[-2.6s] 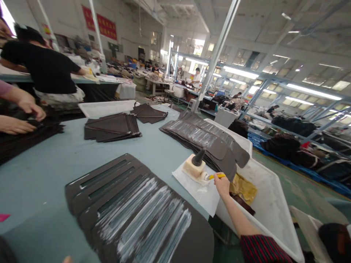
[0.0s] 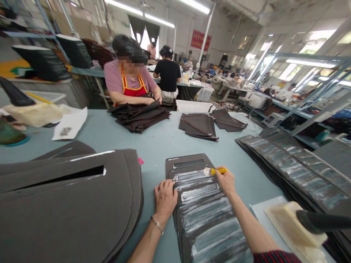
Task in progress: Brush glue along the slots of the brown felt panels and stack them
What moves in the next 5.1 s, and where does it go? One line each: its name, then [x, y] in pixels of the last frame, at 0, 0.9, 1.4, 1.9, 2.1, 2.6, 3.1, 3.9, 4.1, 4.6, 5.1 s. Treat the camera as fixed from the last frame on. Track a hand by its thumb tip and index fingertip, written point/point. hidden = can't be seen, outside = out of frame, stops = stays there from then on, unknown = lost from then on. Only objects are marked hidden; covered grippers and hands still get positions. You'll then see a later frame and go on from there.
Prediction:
yellow-handled glue brush: [215, 172] [188, 162] [199, 158] [209, 157] [182, 167] [190, 166] [206, 160] [204, 151] [187, 150] [188, 155] [210, 151]
left hand: [174, 189]/[177, 184] [171, 177]/[173, 172] [171, 177]/[173, 173] [171, 177]/[173, 172] [171, 177]/[172, 173] [171, 177]/[173, 173] [171, 175]/[172, 170] [171, 169]/[172, 165] stops
right hand: [215, 170]/[214, 170] [190, 163]/[189, 164] [199, 158]/[198, 158] [210, 157]/[209, 156] [189, 164]/[188, 163] [199, 163]/[197, 163] [208, 159]/[208, 158] [206, 150]/[206, 149] [188, 150]/[188, 151] [194, 152]/[193, 152] [210, 150]/[209, 151]

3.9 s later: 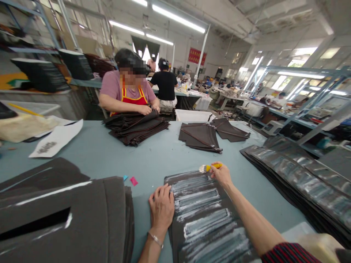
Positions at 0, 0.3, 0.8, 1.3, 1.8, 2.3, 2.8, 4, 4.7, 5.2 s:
yellow-handled glue brush: [210, 167] [191, 168] [192, 173] [216, 168] [187, 183] [192, 179] [221, 176] [190, 207] [199, 205] [228, 195]
left hand: [172, 193]/[173, 187] [172, 194]/[173, 187] [172, 194]/[173, 188] [173, 194]/[173, 187] [172, 203]/[175, 198] [173, 205]/[176, 200] [174, 205]/[175, 199] [177, 228]/[180, 220] [178, 227]/[180, 219] [176, 225]/[178, 218]
right hand: [212, 167]/[212, 165] [192, 168]/[192, 169] [198, 170]/[197, 169] [217, 167]/[216, 168] [189, 181]/[189, 182] [192, 179]/[190, 180] [220, 175]/[219, 176] [194, 205]/[193, 207] [203, 201]/[202, 203] [228, 194]/[227, 197]

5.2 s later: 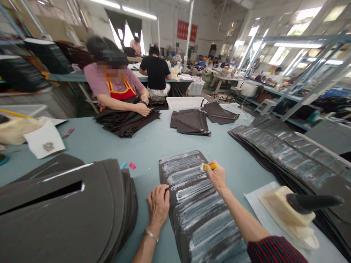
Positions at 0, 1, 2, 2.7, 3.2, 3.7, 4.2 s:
yellow-handled glue brush: [208, 167] [190, 183] [192, 192] [214, 189] [228, 187] [236, 185] [211, 226]
left hand: [167, 191]/[169, 187] [171, 200]/[174, 195] [175, 214]/[177, 207] [173, 214]/[174, 207] [181, 228]/[183, 220] [182, 229]/[184, 220] [186, 245]/[187, 233]
right hand: [207, 166]/[207, 168] [192, 183]/[190, 184] [193, 192]/[192, 193] [215, 190]/[212, 191] [229, 186]/[227, 187] [235, 185]/[233, 187] [215, 225]/[212, 226]

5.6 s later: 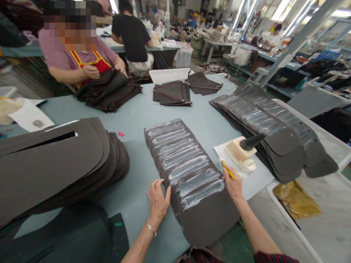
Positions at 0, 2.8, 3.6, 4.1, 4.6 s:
yellow-handled glue brush: [228, 169] [213, 153] [216, 155] [216, 156] [272, 150]
large bunch of slotted brown felt panels: [196, 186] [197, 181] [200, 189] [196, 175] [242, 180]
left hand: [169, 188]/[164, 181] [177, 187]/[168, 175] [183, 193]/[173, 181] unknown
right hand: [226, 171]/[224, 167] [211, 162]/[210, 157] [211, 163]/[211, 159] [213, 166]/[209, 162] [265, 162]/[259, 158]

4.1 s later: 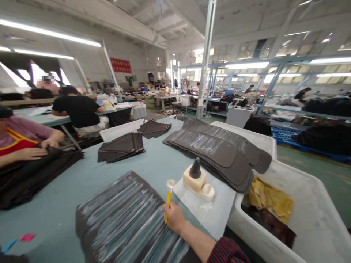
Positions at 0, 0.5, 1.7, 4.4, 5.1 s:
yellow-handled glue brush: [168, 199] [196, 174] [212, 101] [172, 128] [142, 171]
large bunch of slotted brown felt panels: [145, 245] [177, 217] [209, 131] hidden [199, 126]
small bunch of slotted brown felt panels: [112, 203] [112, 203] hidden [121, 210] [114, 213]
right hand: [167, 215]/[163, 211] [195, 189]/[191, 186] [213, 107]/[211, 107] [162, 151]/[164, 148] [139, 181]/[136, 180]

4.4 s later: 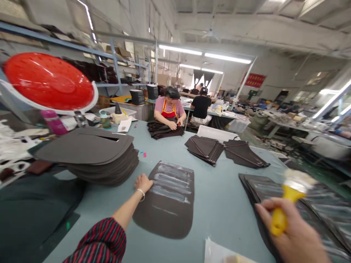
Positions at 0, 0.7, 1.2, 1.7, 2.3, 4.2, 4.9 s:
yellow-handled glue brush: [288, 199] [201, 185] [208, 177] hidden hidden hidden outside
small bunch of slotted brown felt panels: [167, 199] [165, 194] [181, 178] outside outside hidden hidden
right hand: [239, 206]/[246, 206] [192, 190]/[191, 186] [194, 193]/[198, 182] unknown

